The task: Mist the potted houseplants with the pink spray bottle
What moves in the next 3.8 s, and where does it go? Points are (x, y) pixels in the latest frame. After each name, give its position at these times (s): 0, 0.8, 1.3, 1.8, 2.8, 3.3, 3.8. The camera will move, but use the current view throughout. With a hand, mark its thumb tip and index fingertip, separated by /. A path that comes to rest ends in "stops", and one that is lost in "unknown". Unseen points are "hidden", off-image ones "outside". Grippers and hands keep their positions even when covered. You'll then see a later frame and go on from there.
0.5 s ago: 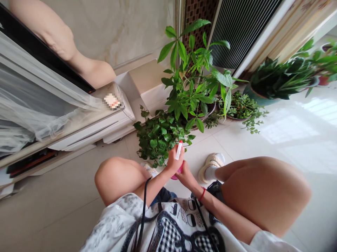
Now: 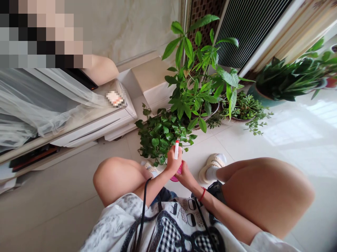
pink spray bottle: (176, 164) (176, 167) (178, 166) (179, 164) (175, 154) stops

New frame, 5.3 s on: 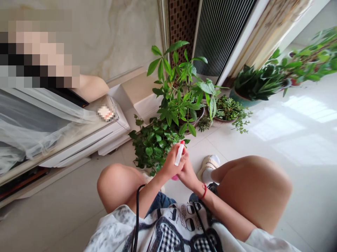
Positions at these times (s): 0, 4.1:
pink spray bottle: (177, 165) (237, 139)
left hand: (189, 153)/(186, 147) (263, 190)/(262, 190)
right hand: (171, 164)/(177, 147) (235, 126)/(235, 126)

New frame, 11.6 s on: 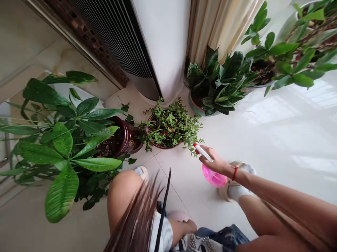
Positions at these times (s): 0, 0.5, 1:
pink spray bottle: (212, 168) (229, 166) (211, 172)
right hand: (201, 158)/(198, 156) (215, 156)/(213, 153) (201, 155)/(204, 154)

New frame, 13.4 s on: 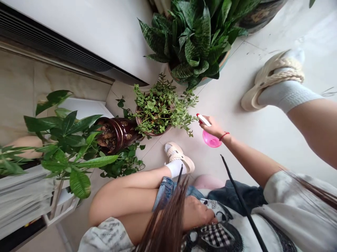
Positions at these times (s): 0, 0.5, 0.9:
pink spray bottle: (210, 134) (207, 151) (212, 162)
right hand: (201, 126)/(200, 125) (198, 142)/(196, 139) (204, 151)/(202, 148)

